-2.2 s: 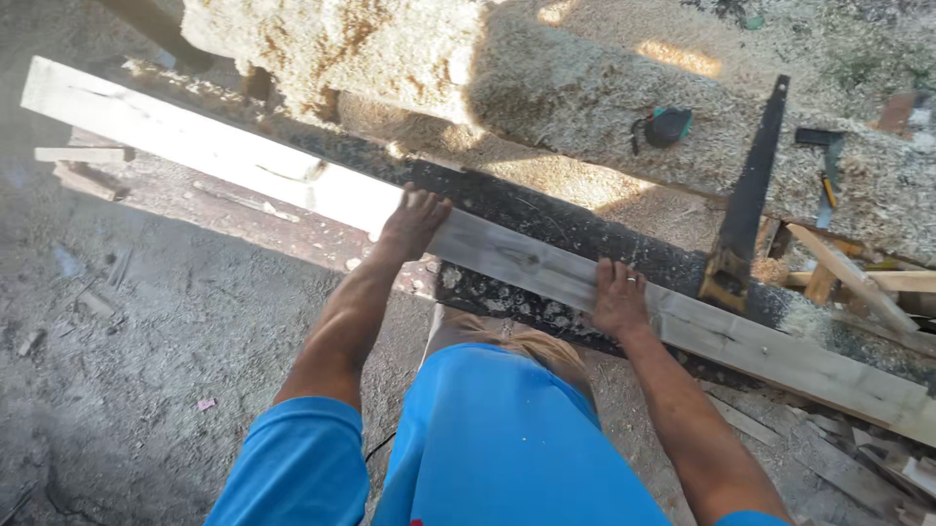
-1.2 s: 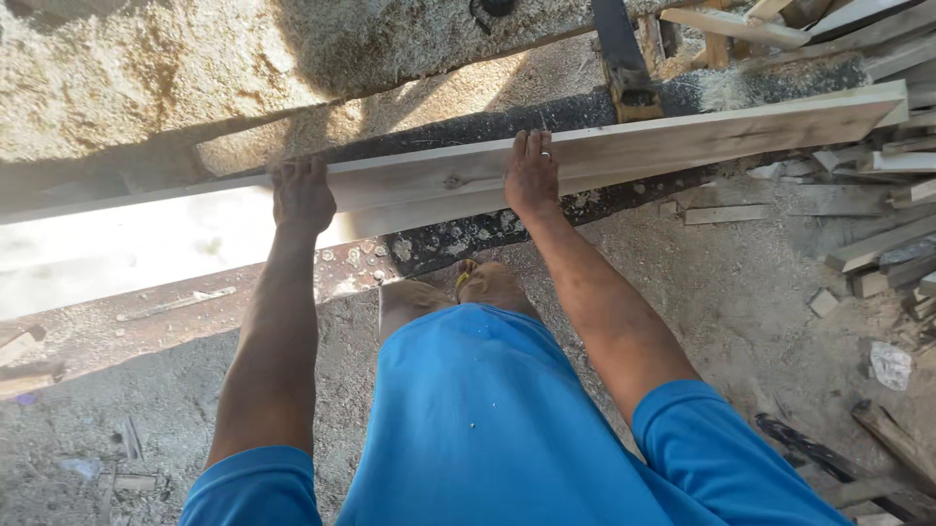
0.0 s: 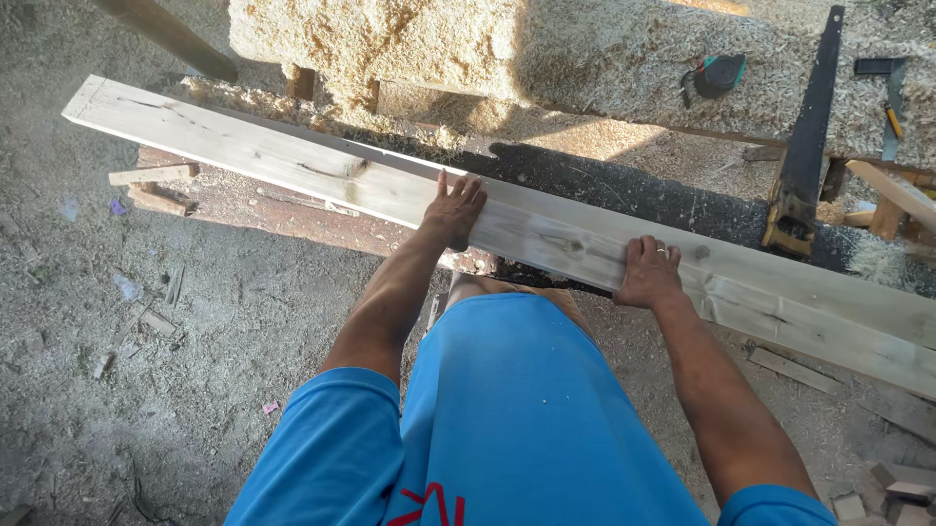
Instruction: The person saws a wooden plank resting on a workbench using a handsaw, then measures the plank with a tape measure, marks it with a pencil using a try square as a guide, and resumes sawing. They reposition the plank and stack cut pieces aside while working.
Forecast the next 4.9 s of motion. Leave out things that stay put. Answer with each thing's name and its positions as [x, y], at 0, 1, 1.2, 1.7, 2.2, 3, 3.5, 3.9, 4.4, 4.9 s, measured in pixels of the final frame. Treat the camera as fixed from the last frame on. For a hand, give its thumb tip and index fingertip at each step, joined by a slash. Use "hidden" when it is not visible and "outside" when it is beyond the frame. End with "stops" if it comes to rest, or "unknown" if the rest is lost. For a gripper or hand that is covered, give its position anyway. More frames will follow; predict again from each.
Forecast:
long pale plank with dark knots and cracks: [553, 241] [543, 235] [476, 244] [250, 280] [76, 386] outside outside outside outside outside
left hand: [459, 242]/[486, 188] [419, 219]/[437, 173] [375, 238]/[381, 186] [194, 316]/[173, 274] [118, 474]/[58, 449] outside outside outside outside outside
right hand: [620, 297]/[633, 247] [608, 264]/[620, 212] [565, 258]/[563, 201] [367, 237]/[326, 193] [183, 310]/[107, 300] outside outside outside outside outside

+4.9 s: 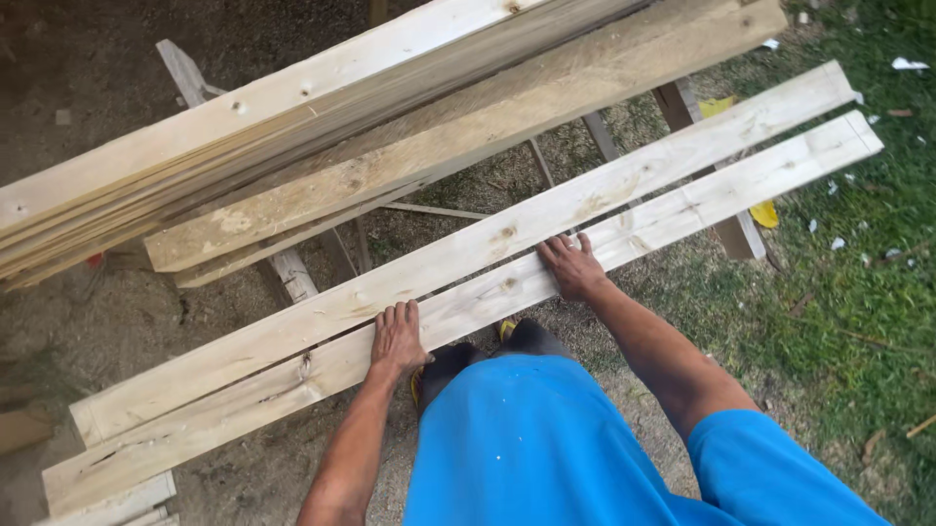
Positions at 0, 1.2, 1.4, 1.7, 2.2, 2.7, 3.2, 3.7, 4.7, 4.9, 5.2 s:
long pale plank with dark knots and cracks: [500, 291] [340, 409] [340, 409] [340, 409] hidden hidden hidden hidden hidden hidden hidden
left hand: [429, 358]/[410, 300] outside outside outside outside outside outside outside outside outside outside
right hand: [564, 277]/[540, 239] outside outside outside outside outside outside outside outside outside outside

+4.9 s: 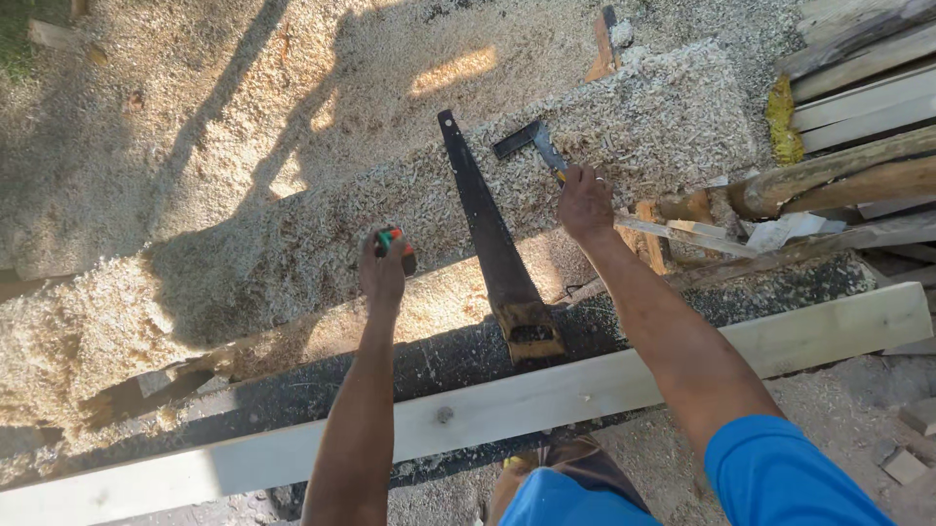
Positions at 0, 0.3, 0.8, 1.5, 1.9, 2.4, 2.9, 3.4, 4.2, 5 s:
black and teal tape measure: [392, 248] [501, 332] [657, 474] [764, 385] [779, 324] [767, 327] [744, 328] stops
short yellow pencil: [562, 175] [579, 301] outside outside outside outside outside outside outside outside
left hand: [404, 236]/[385, 221] [480, 305]/[496, 304] [664, 469]/[656, 446] [788, 383]/[743, 379] [796, 321]/[757, 315] [786, 324]/[743, 317] [767, 328]/[722, 323] [767, 329]/[720, 324] [762, 331]/[716, 323] [767, 327]/[717, 312]
right hand: [565, 177]/[567, 161] [562, 270]/[560, 256] [664, 455]/[677, 439] [897, 361]/[893, 355] outside/[927, 311] outside/[931, 298] [889, 315]/[901, 311] [888, 312]/[905, 315] [887, 314]/[907, 317] [859, 320]/[867, 319]

